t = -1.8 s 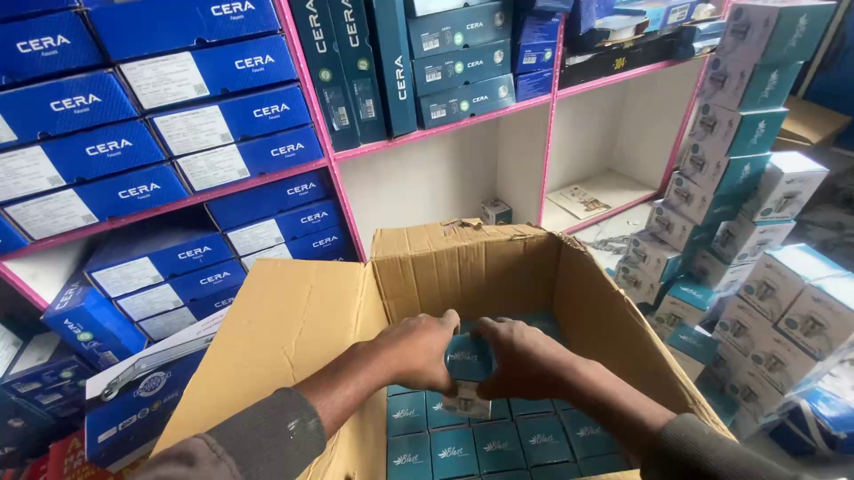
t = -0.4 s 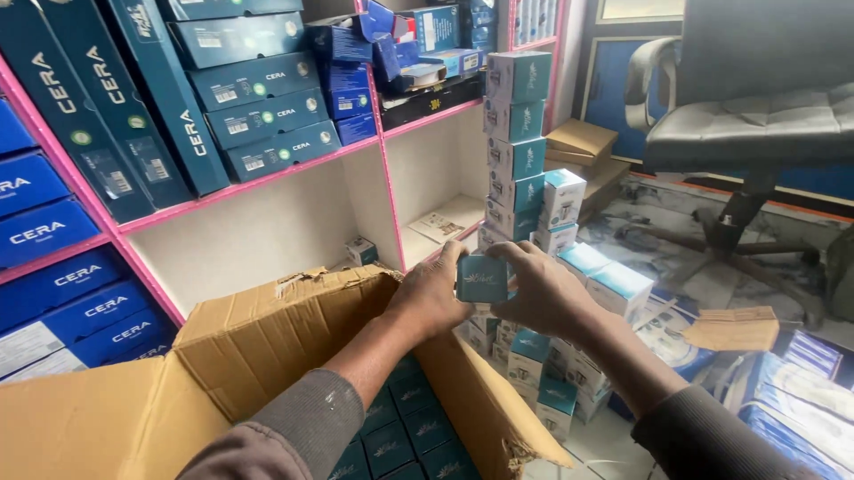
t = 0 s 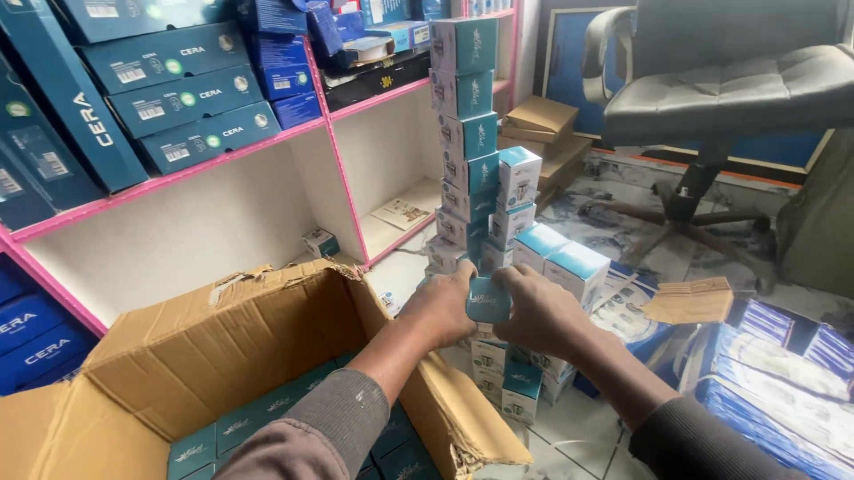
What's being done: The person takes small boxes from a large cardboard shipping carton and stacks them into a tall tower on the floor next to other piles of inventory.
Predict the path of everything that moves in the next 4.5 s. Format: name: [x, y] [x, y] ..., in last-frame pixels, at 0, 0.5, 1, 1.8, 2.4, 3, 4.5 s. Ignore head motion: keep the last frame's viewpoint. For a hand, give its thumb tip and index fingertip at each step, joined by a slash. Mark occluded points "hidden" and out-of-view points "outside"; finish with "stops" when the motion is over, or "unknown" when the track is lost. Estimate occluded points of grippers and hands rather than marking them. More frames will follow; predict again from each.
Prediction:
small teal and white box: [488, 301] [524, 346] [535, 367] [531, 364] stops
left hand: [468, 326]/[474, 277] [504, 372]/[511, 316] [510, 373]/[517, 363] [509, 374]/[518, 360] [501, 318]/[504, 311] [356, 293]/[375, 267] [296, 430]/[286, 390]
right hand: [497, 331]/[496, 283] [533, 377]/[531, 341] [548, 384]/[536, 354] [533, 386]/[532, 363] [508, 331]/[508, 303] [364, 314]/[364, 274] [302, 433]/[284, 384]

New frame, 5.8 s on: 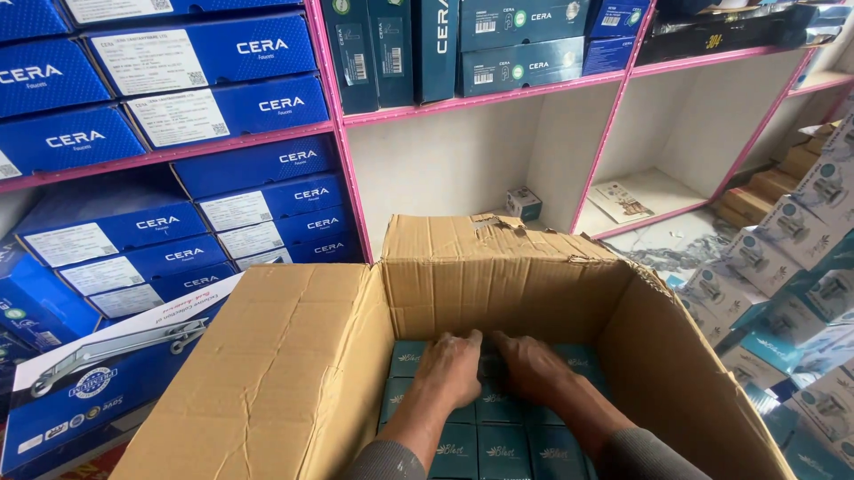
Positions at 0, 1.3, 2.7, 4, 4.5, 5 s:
small teal and white box: [490, 360] [496, 365] [508, 342] [603, 305] [793, 260] [821, 337]
left hand: [468, 376]/[476, 344] [468, 361]/[480, 345] [493, 357]/[496, 324] [612, 354]/[591, 275] [743, 292]/[755, 212] [764, 349]/[777, 297]
right hand: [498, 376]/[489, 341] [500, 372]/[500, 351] [512, 369]/[505, 322] [607, 336]/[600, 272] [777, 298]/[789, 216] [811, 373]/[812, 308]

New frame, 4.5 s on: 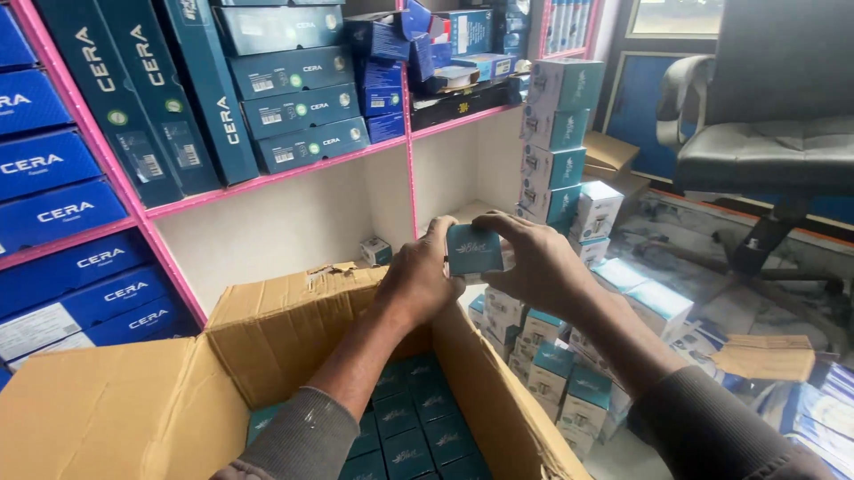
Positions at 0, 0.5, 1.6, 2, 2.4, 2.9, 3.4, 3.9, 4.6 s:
small teal and white box: [474, 252] [542, 297] [521, 331] [523, 338] [518, 354] [523, 376] [523, 376] hidden hidden
left hand: [460, 281]/[456, 226] [519, 317]/[521, 278] [503, 347]/[505, 325] [510, 357]/[507, 338] [510, 358]/[505, 341] [513, 340]/[516, 334] [525, 312]/[524, 317] [473, 289]/[480, 264] [380, 364]/[386, 338]
right hand: [485, 279]/[471, 224] [544, 323]/[534, 279] [519, 354]/[512, 323] [522, 359]/[514, 326] [518, 356]/[514, 327] [520, 348]/[520, 321] [524, 328]/[528, 291] [477, 303]/[475, 260] [373, 371]/[370, 345]

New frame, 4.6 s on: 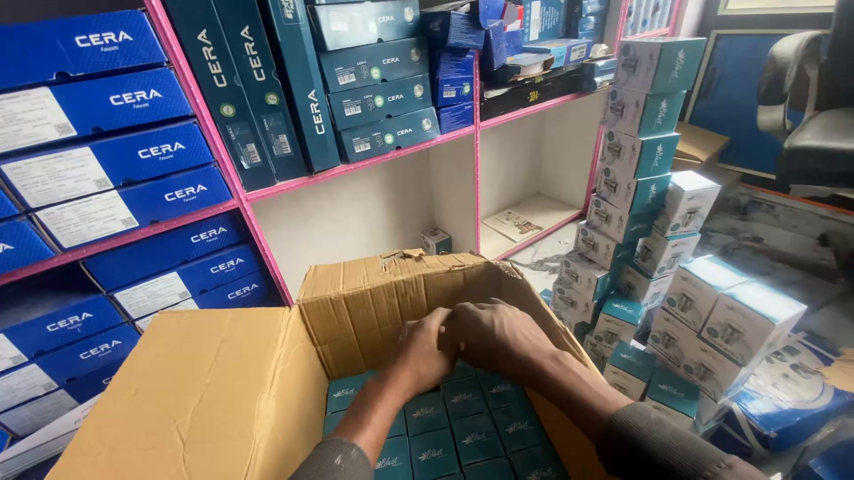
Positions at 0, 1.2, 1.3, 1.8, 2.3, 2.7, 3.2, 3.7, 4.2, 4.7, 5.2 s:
small teal and white box: hidden [443, 369] [441, 370] [440, 369] [434, 364] [430, 358] [431, 346] [447, 320] [513, 244] [596, 255] [601, 313]
left hand: [460, 340]/[464, 316] [421, 389]/[435, 381] [417, 391]/[425, 388] [419, 392]/[428, 373] [420, 387]/[420, 367] [403, 367]/[410, 349] [418, 357]/[422, 328] [446, 341]/[439, 306] [506, 272]/[503, 217] [580, 276]/[586, 232] [574, 311]/[584, 299]
right hand: [452, 347]/[449, 322] [453, 366]/[454, 370] [453, 368]/[456, 367] [453, 369]/[452, 370] [445, 374]/[443, 361] [432, 379]/[432, 347] [447, 367]/[434, 330] [465, 345]/[454, 296] [522, 274]/[520, 209] [607, 285]/[604, 227] [599, 338]/[609, 298]

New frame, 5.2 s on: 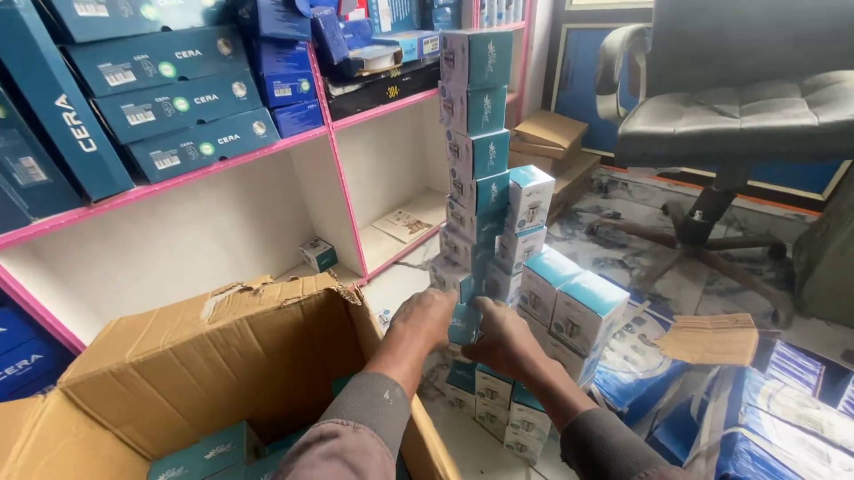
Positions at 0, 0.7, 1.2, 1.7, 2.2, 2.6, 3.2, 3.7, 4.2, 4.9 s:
small teal and white box: [463, 323] [471, 339] [469, 349] [464, 357] [459, 365] stops
left hand: [437, 325]/[448, 309] [449, 353]/[455, 338] [440, 370]/[447, 354] [438, 371]/[448, 354] [456, 349]/[462, 342] [476, 318]/[470, 298] [363, 316]/[374, 291] [285, 410]/[289, 371] [296, 454]/[300, 422] [318, 475]/[302, 468]
right hand: [462, 352]/[472, 305] [471, 367]/[476, 335] [475, 375]/[473, 351] [481, 371]/[480, 360] [468, 367]/[469, 333] [460, 324]/[466, 299] [364, 324]/[362, 290] [277, 435]/[263, 405] [293, 457]/[306, 423] [339, 459]/[337, 452]

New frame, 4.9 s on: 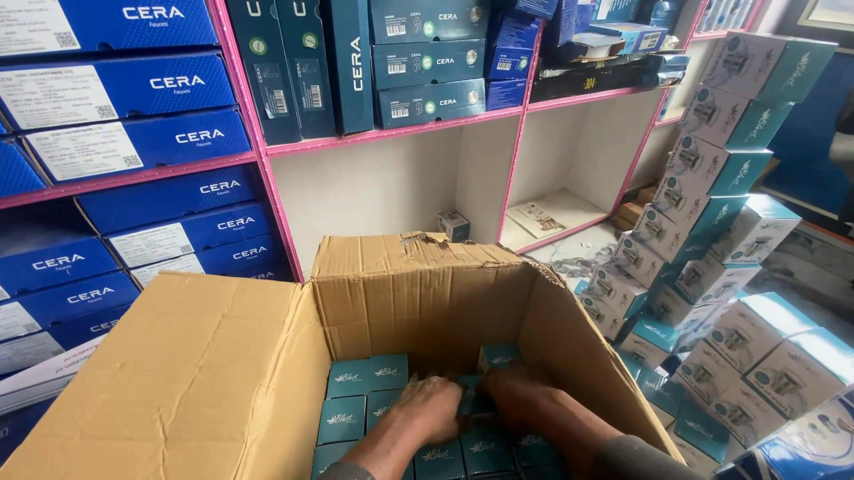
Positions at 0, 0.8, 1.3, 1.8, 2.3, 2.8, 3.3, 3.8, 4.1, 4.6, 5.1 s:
small teal and white box: [471, 395] [465, 404] [452, 411] [395, 440] [391, 438] [392, 410] [395, 350] [479, 271] [547, 265] [606, 293] [602, 309]
left hand: [476, 424]/[455, 412] [449, 424]/[447, 400] [457, 444]/[429, 427] [381, 469]/[372, 448] [381, 466]/[373, 435] [406, 435]/[373, 412] [397, 382]/[387, 341] [463, 298]/[474, 250] [535, 290]/[543, 245] [599, 316]/[602, 268] [583, 318]/[595, 285]
right hand: [491, 417]/[487, 410] [482, 421]/[471, 389] [466, 426]/[461, 409] [405, 437]/[388, 424] [395, 428]/[391, 423] [397, 439]/[392, 398] [396, 379]/[392, 327] [480, 299]/[480, 243] [548, 296]/[551, 231] [611, 319]/[613, 268] [603, 335]/[611, 293]

